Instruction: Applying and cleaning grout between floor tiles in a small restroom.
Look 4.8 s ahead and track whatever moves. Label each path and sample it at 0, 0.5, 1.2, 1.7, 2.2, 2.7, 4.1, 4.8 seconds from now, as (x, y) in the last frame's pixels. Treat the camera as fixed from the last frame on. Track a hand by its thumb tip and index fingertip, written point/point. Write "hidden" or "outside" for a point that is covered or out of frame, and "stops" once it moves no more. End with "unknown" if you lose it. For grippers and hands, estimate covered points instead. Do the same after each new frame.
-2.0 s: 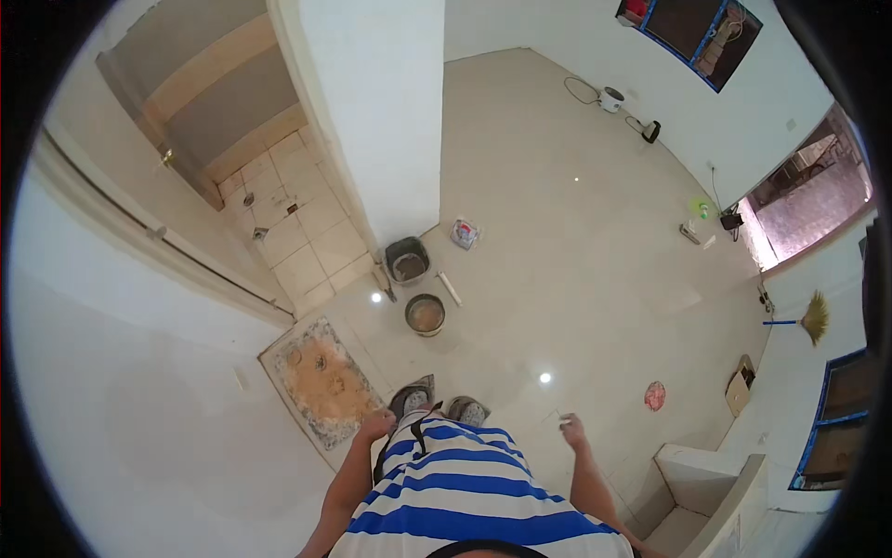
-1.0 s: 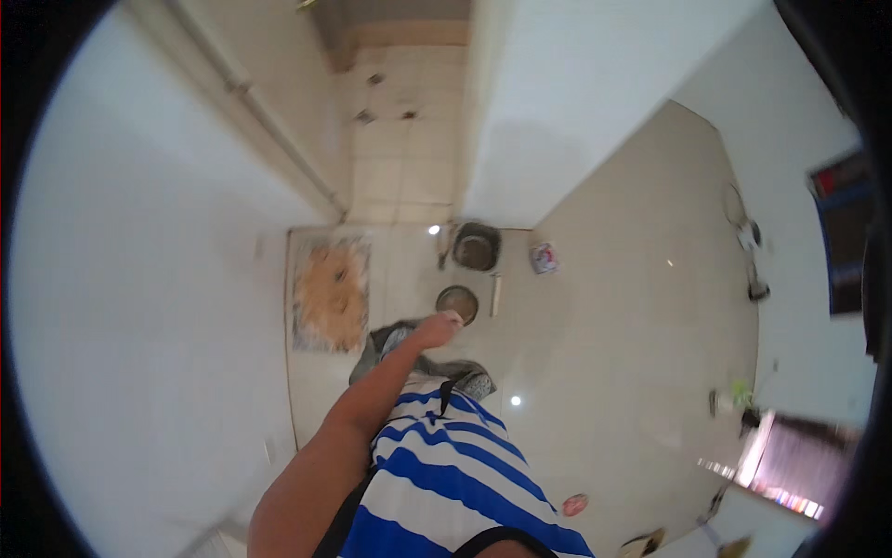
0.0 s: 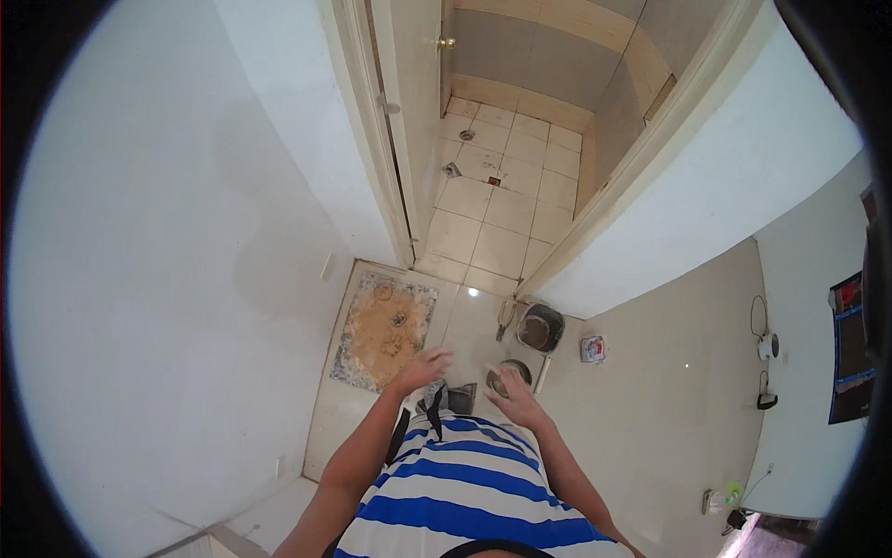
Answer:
left hand: (447, 359)/(452, 355) (468, 310)/(494, 291) (559, 450)/(571, 406) (567, 409)/(569, 367) (546, 323)/(546, 330) (407, 289)/(400, 289) (489, 140)/(491, 147) (526, 104)/(525, 113)
right hand: (486, 397)/(494, 367) (462, 339)/(479, 292) (581, 381)/(541, 416) (564, 363)/(531, 383) (532, 321)/(515, 312) (515, 296)/(519, 298) (544, 166)/(544, 167) (608, 98)/(616, 96)

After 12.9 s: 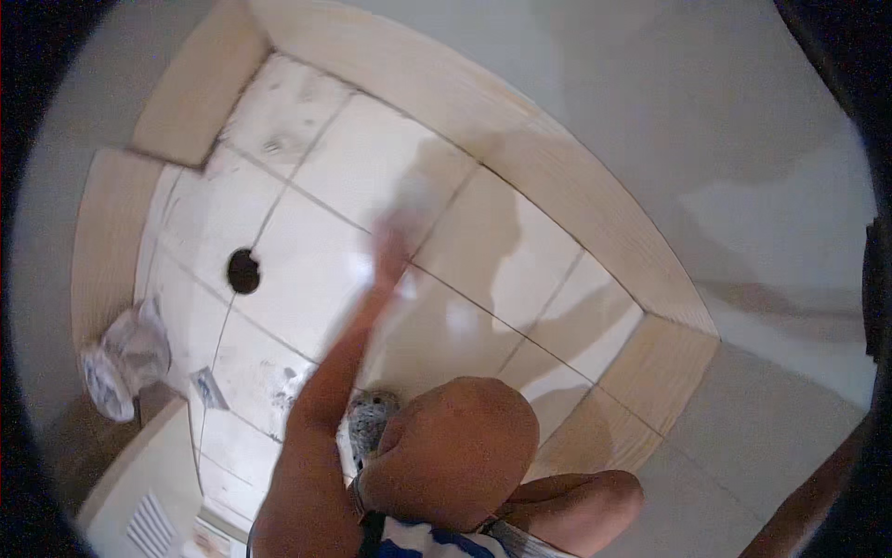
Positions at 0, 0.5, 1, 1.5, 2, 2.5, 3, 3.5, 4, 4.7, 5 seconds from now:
grey-white cleaning rag: (410, 206) (225, 218) (393, 231) (434, 176) (406, 169) (338, 138) (319, 151) (370, 86) (396, 115) (346, 88) (323, 139)
left hand: (391, 245)/(386, 230) (249, 229)/(239, 221) (394, 245)/(410, 231) (432, 190)/(424, 163) (370, 237)/(349, 215) (365, 243)/(346, 224) (366, 240)/(345, 224) (371, 234)/(352, 216) (365, 242)/(345, 222) (367, 243)/(345, 224) (372, 237)/(352, 217)

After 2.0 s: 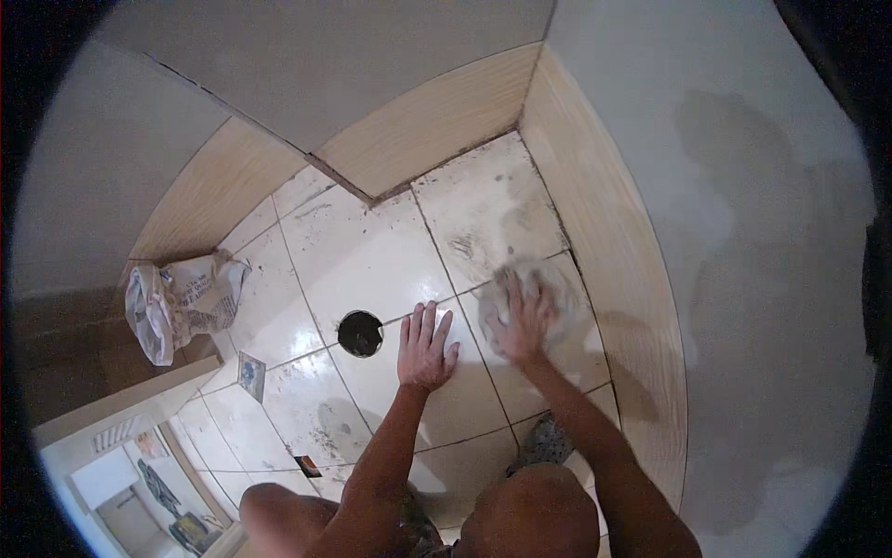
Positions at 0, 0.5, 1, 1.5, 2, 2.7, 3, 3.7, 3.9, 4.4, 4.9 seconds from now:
grey-white cleaning rag: (527, 301) (483, 227) (458, 233) (548, 189) (553, 240) (519, 166) (459, 196) (455, 190) (491, 155) (484, 150) (493, 143)
left hand: (454, 346)/(446, 313) (447, 351)/(438, 319) (448, 346)/(436, 316) (457, 345)/(448, 313) (447, 347)/(438, 316) (448, 349)/(437, 316) (456, 347)/(448, 314) (435, 355)/(425, 322) (455, 349)/(447, 314) (449, 350)/(441, 317) (457, 347)/(450, 315)
right hand: (490, 313)/(515, 276) (472, 235)/(461, 217) (450, 245)/(439, 218) (524, 189)/(548, 164) (538, 256)/(552, 222) (505, 179)/(522, 151) (444, 206)/(454, 179) (450, 174)/(481, 156) (485, 149)/(518, 135) (493, 140)/(515, 125) (518, 125)/(536, 124)

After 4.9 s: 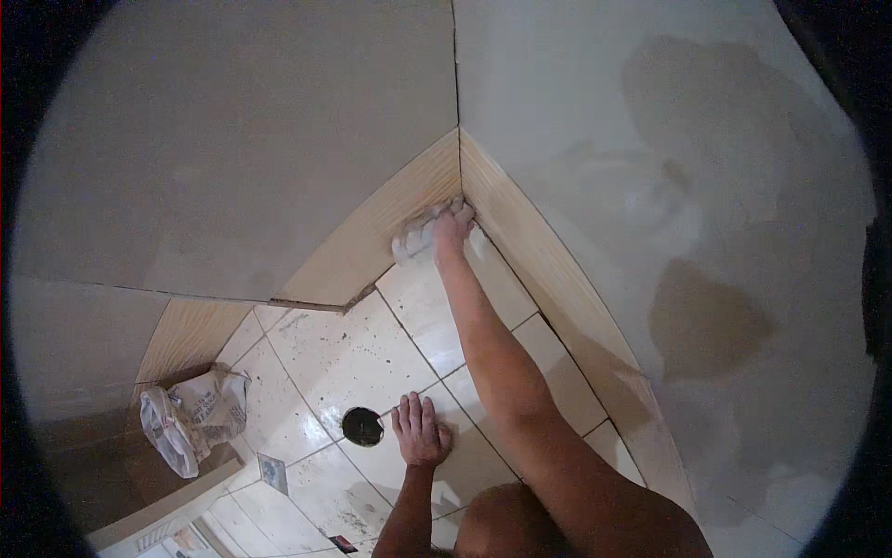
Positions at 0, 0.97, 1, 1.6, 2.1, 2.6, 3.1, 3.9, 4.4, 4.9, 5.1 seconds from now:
grey-white cleaning rag: (425, 229) (485, 292) (490, 294) (440, 265) (438, 303) (486, 295) (440, 238) (434, 258) (467, 283) (432, 236) (400, 276)
left hand: (440, 426)/(426, 400) (436, 432)/(418, 406) (437, 432)/(419, 406) (433, 429)/(417, 404) (433, 394)/(412, 371) (490, 314)/(501, 300) (459, 250)/(449, 225) (468, 263)/(453, 232) (489, 292)/(487, 269) (451, 237)/(441, 218) (417, 281)/(406, 258)
right hand: (444, 204)/(462, 196) (482, 294)/(491, 266) (489, 302)/(507, 272) (430, 263)/(450, 231) (500, 353)/(504, 339) (496, 359)/(497, 346) (491, 356)/(494, 342) (493, 356)/(496, 342) (495, 356)/(497, 344) (492, 357)/(494, 346) (500, 354)/(503, 344)

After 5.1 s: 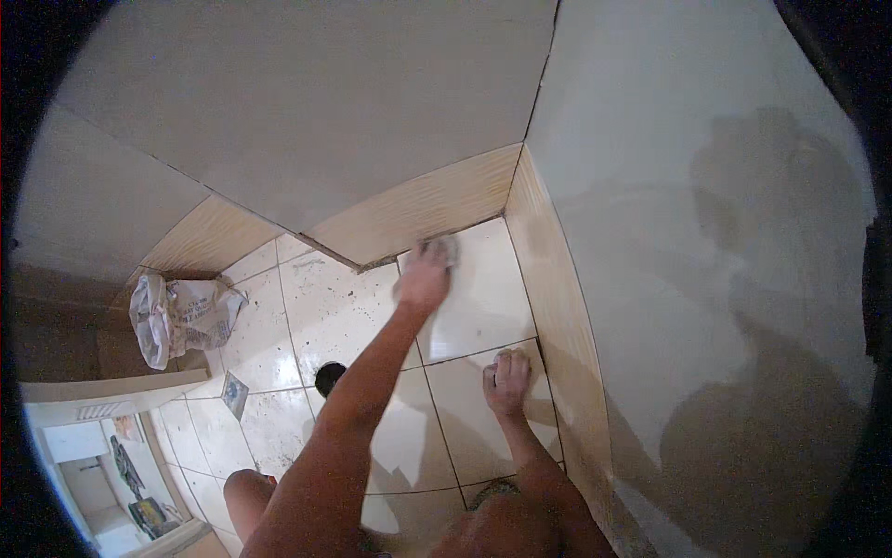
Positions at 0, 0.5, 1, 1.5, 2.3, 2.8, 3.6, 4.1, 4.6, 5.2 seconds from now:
grey-white cleaning rag: (432, 259) (458, 249) (331, 300) (301, 282) (325, 264) (367, 282) (368, 301) (272, 317) (485, 239) (491, 318)
left hand: (446, 270)/(444, 246) (467, 261)/(471, 239) (332, 313)/(325, 291) (307, 288)/(297, 271) (341, 281)/(346, 250) (377, 303)/(375, 277) (375, 324)/(367, 297) (301, 325)/(292, 312) (500, 256)/(501, 229) (497, 341)/(505, 325)
right hand: (495, 366)/(502, 358) (493, 364)/(497, 356) (502, 360)/(507, 354) (514, 358)/(524, 344) (505, 362)/(508, 356) (504, 359)/(515, 348) (507, 360)/(513, 350) (499, 361)/(510, 348) (497, 364)/(500, 357) (476, 376)/(480, 366)

